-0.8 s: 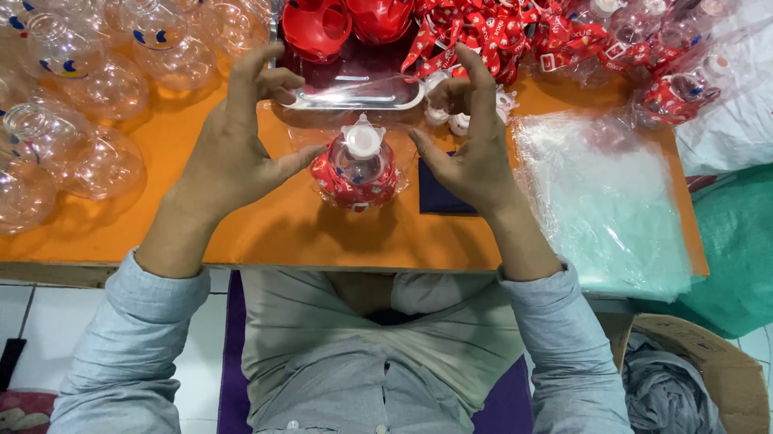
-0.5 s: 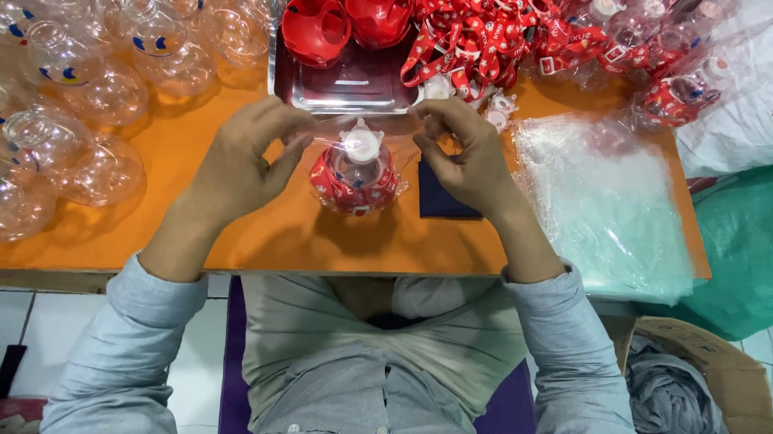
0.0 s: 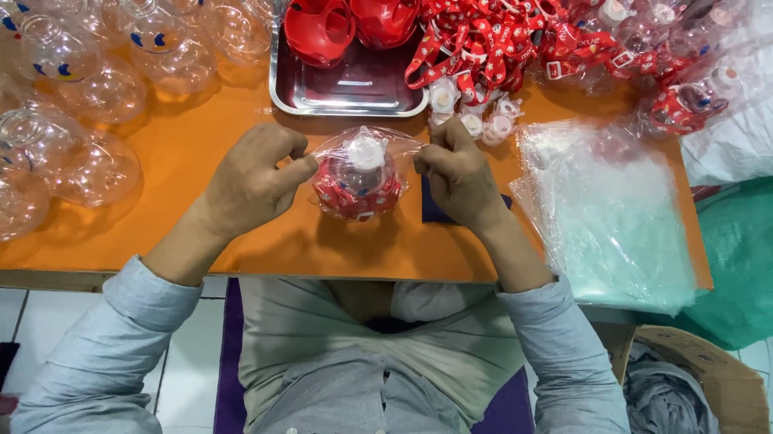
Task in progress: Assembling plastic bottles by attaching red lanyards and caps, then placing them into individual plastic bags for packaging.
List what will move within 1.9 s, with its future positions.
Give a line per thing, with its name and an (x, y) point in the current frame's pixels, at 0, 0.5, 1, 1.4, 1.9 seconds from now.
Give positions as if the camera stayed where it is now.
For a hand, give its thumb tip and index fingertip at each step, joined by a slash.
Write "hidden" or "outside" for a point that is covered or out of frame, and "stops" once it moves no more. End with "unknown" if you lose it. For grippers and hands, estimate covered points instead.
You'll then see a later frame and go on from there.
clear bottle with red lanyard and white cap: (360, 178) (360, 178) (359, 173) (381, 178) (623, 101)
clear plastic bag: (365, 154) (358, 157) (361, 162) (388, 168) (639, 88)
left hand: (296, 152)/(308, 166) (315, 179)/(316, 181) (344, 170)/(325, 139) (379, 174)/(370, 144) (624, 83)/(585, 79)
right hand: (434, 151)/(422, 169) (405, 160)/(393, 164) (394, 166)/(393, 169) (423, 175)/(419, 173) (574, 149)/(645, 115)

